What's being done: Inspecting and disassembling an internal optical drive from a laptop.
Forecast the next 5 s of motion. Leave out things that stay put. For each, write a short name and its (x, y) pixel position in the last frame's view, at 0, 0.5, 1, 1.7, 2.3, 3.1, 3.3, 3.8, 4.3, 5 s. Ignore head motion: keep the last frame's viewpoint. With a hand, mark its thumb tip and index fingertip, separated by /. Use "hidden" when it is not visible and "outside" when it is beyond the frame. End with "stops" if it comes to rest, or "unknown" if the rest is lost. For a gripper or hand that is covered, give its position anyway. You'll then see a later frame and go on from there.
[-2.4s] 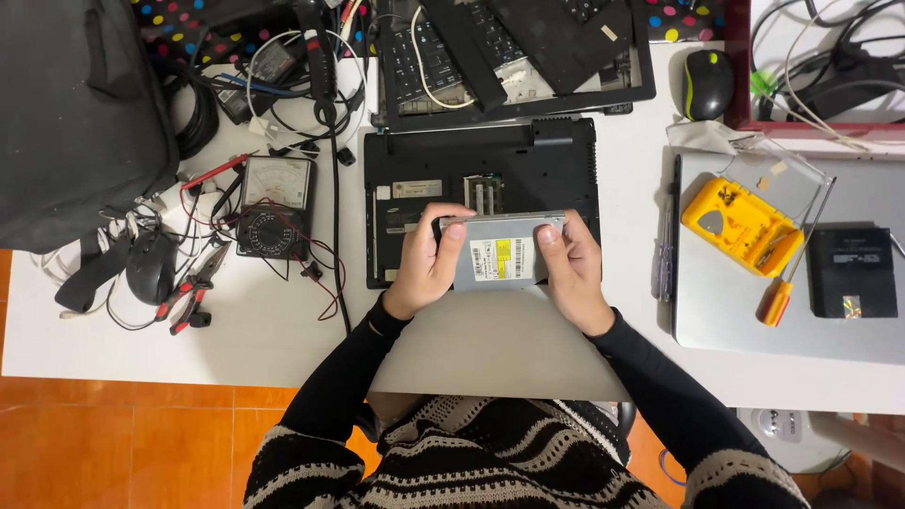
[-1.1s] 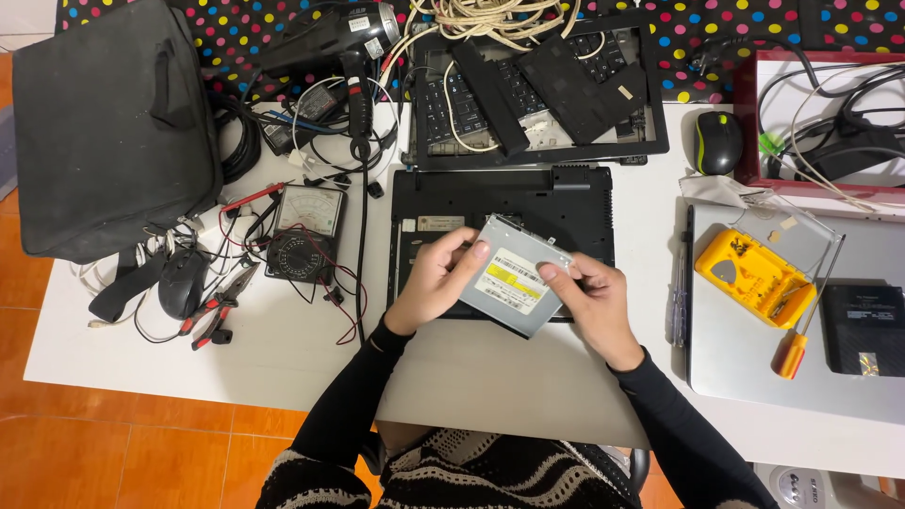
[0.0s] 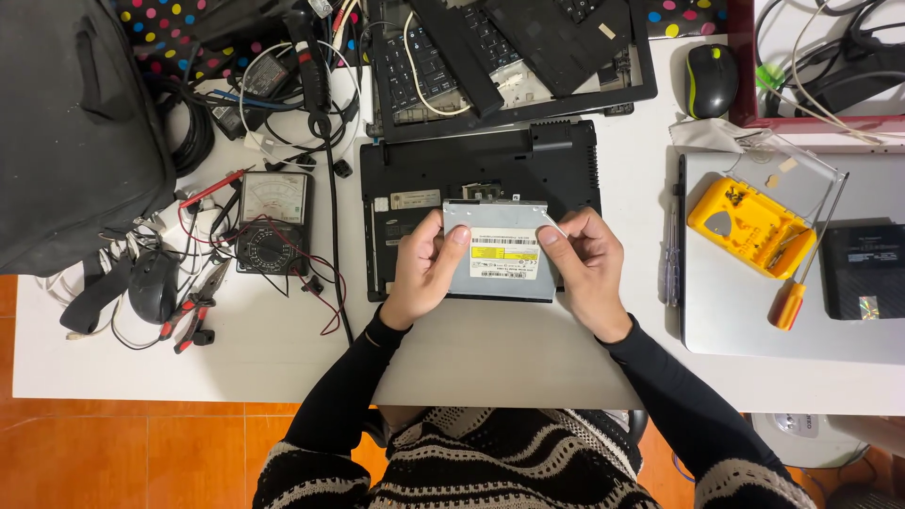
silver optical drive with yellow label: (499, 252) (507, 256) (499, 282) (481, 254) (497, 263) (495, 267) (495, 270) (497, 259) (502, 266) (497, 249)
left hand: (463, 230)/(472, 227) (477, 253)/(473, 244) (486, 265)/(482, 255) (440, 226)/(450, 233) (471, 238)/(479, 226) (477, 244)/(491, 235) (492, 257)/(504, 248) (489, 252)/(501, 232) (483, 241)/(493, 236) (472, 228)/(490, 217)
right hand: (546, 231)/(553, 240) (549, 243)/(548, 224) (524, 267)/(523, 260) (513, 257)/(507, 254) (521, 248)/(517, 238) (531, 232)/(523, 226) (528, 235)/(517, 224) (535, 226)/(532, 220) (538, 227)/(530, 225) (528, 234)/(514, 226)

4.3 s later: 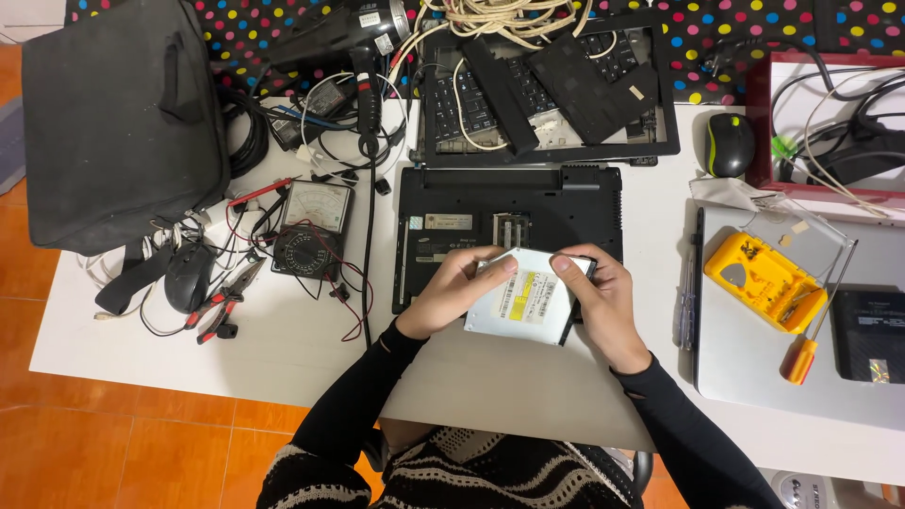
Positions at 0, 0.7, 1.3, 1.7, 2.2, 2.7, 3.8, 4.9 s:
silver optical drive with yellow label: (525, 294) (523, 277) (512, 270) (512, 259) (519, 253) (509, 257) (499, 261) (488, 231)
long screwdriver with yellow and red handle: (819, 331) (819, 331) (819, 331) (819, 331) (819, 331) (819, 331) (819, 331) (830, 301)
left hand: (511, 267)/(519, 265) (504, 253)/(519, 247) (488, 248)/(507, 248) (477, 237)/(498, 235) (493, 255)/(506, 236) (481, 255)/(493, 235) (482, 259)/(494, 253) (466, 227)/(458, 213)
right hand: (561, 261)/(553, 259) (553, 265)/(539, 258) (540, 269)/(532, 257) (543, 271)/(535, 267) (558, 265)/(544, 263) (547, 269)/(535, 266) (544, 276)/(524, 268) (811, 321)/(833, 335)

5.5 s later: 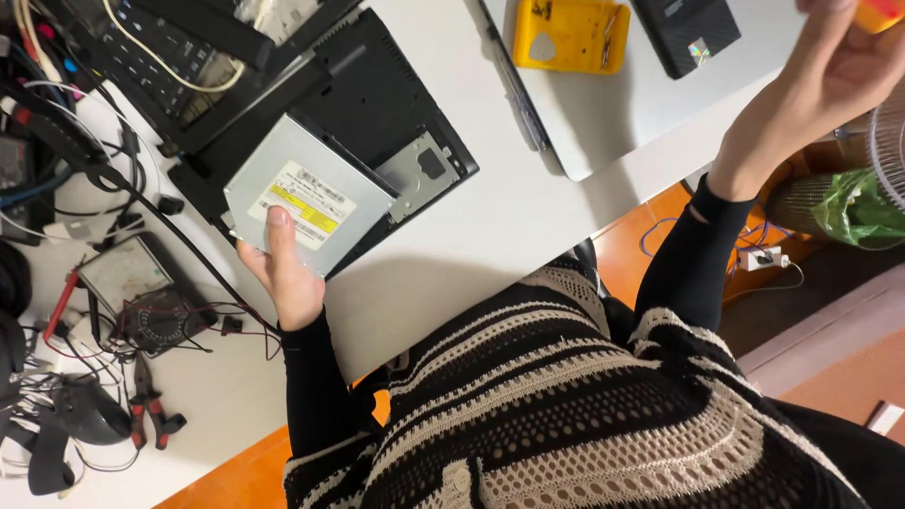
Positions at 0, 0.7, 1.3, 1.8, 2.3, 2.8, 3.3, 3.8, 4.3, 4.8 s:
silver optical drive with yellow label: (307, 197) (323, 199) (339, 201) (345, 206) (347, 203) (351, 211) (355, 236) (367, 227) (355, 220) (355, 220)
long screwdriver with yellow and red handle: (874, 14) (756, 32) (717, 49) (698, 50) (717, 44) (687, 47) (543, 42) (516, 40) (468, 92) (461, 96)
left hand: (275, 217)/(260, 200) (292, 208)/(294, 191) (306, 213)/(313, 196) (314, 212)/(323, 196) (319, 209)/(327, 191) (331, 211)/(320, 192) (340, 229)/(324, 214) (357, 218)/(312, 199) (365, 213)/(351, 197) (363, 209)/(355, 201)
right hand: outside (810, 30)/(818, 22) (742, 54)/(761, 51) (721, 52)/(739, 48) (744, 48)/(761, 45) (756, 37)/(751, 31) (607, 12)/(582, 18) (566, 3)/outside (506, 47)/(491, 45) (499, 55)/(482, 54)

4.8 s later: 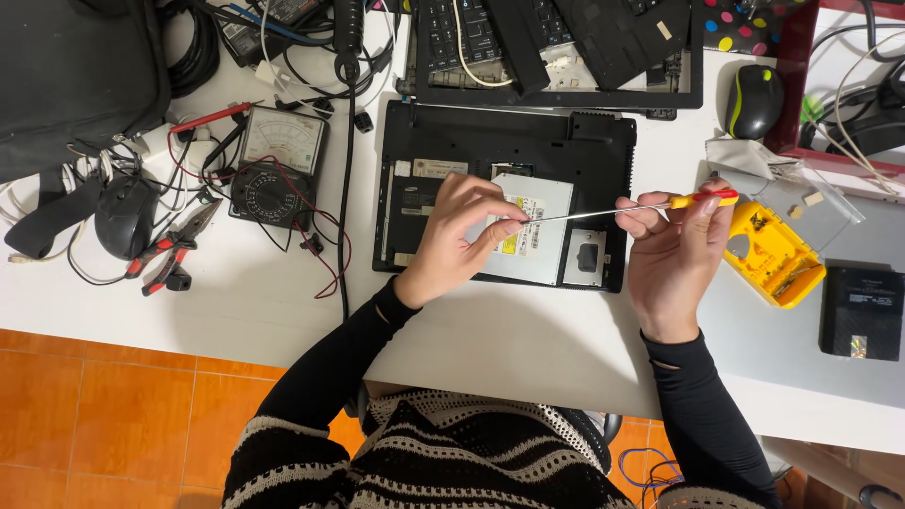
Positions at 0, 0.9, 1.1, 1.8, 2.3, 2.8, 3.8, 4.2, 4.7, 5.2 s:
long screwdriver with yellow and red handle: (655, 206) (663, 208) (664, 212) (661, 223) (659, 225) (652, 234) (646, 230) (674, 220) (685, 212) (697, 222)
left hand: (518, 227)/(519, 217) (515, 222)/(517, 211) (515, 219)/(516, 211) (509, 215)/(509, 202) (509, 216)/(509, 203) (507, 214)/(507, 201) (503, 213)/(505, 201) (487, 203)/(467, 157) (510, 256)/(460, 195) (499, 218)/(481, 176)
right hand: (714, 202)/(696, 191) (724, 209)/(707, 193) (725, 215)/(708, 204) (717, 235)/(713, 217) (714, 236)/(706, 222) (704, 250)/(706, 231) (676, 243)/(722, 227) (708, 235)/(751, 222) (724, 228)/(767, 210) (737, 238)/(792, 230)

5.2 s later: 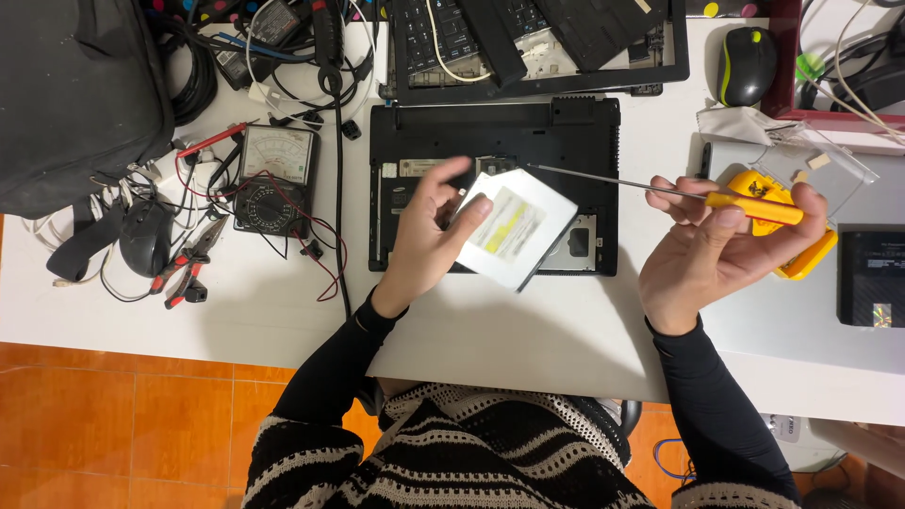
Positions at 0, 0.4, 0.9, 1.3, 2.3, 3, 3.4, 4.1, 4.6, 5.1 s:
silver optical drive with yellow label: (511, 226) (505, 237) (511, 226) (510, 232) (509, 231) (510, 232) (512, 240) (510, 262) (509, 260) (510, 252)
long screwdriver with yellow and red handle: (692, 197) (690, 199) (675, 219) (652, 244) (648, 245) (644, 251) (620, 236) (497, 200) (511, 185) (511, 189)
left hand: (487, 210)/(469, 168) (485, 207)/(490, 192) (486, 213)/(484, 202) (490, 220)/(483, 212) (493, 220)/(484, 213) (494, 218)/(485, 213) (495, 215)/(487, 210) (488, 218)/(483, 212) (486, 218)/(483, 214) (482, 211)/(479, 208)
right hand: (733, 209)/(795, 196) (731, 219)/(791, 197) (720, 236)/(777, 220) (692, 260)/(769, 248) (688, 262)/(758, 249) (678, 270)/(743, 262) (642, 268)/(715, 243) (489, 205)/(506, 153) (512, 195)/(526, 136) (527, 180)/(519, 132)

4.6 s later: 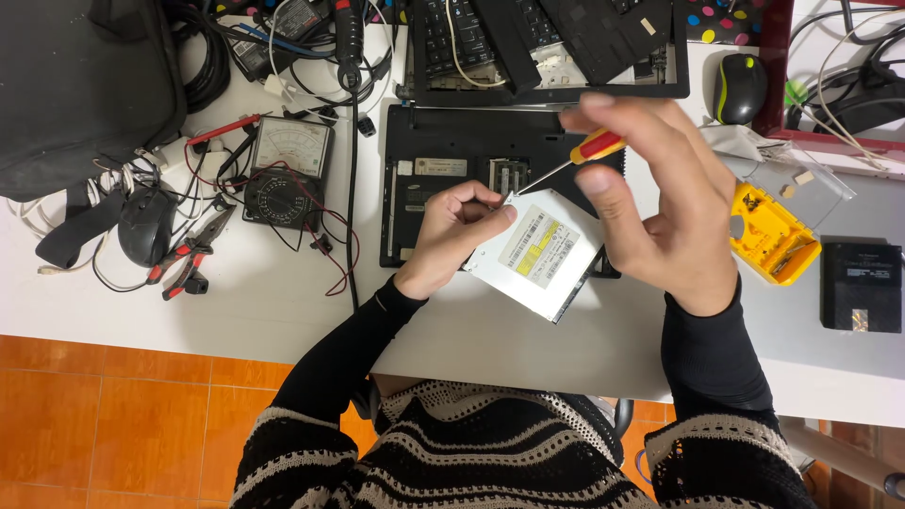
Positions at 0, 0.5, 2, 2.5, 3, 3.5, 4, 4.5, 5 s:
silver optical drive with yellow label: (534, 253) (533, 245) (533, 243) (530, 242) (527, 241) (526, 239) stops
left hand: (510, 215)/(505, 212) (506, 208)/(502, 206) (505, 205)/(501, 200) (503, 205)/(497, 201) (502, 204)/(498, 201) (501, 201)/(497, 196) stops
right hand: (563, 175)/(589, 116) (582, 160)/(586, 110) (575, 175)/(601, 140) (574, 169)/(599, 112) (587, 159)/(599, 105) (590, 154)/(597, 99) (593, 159)/(605, 97) (594, 162)/(608, 95) (595, 160)/(606, 112)

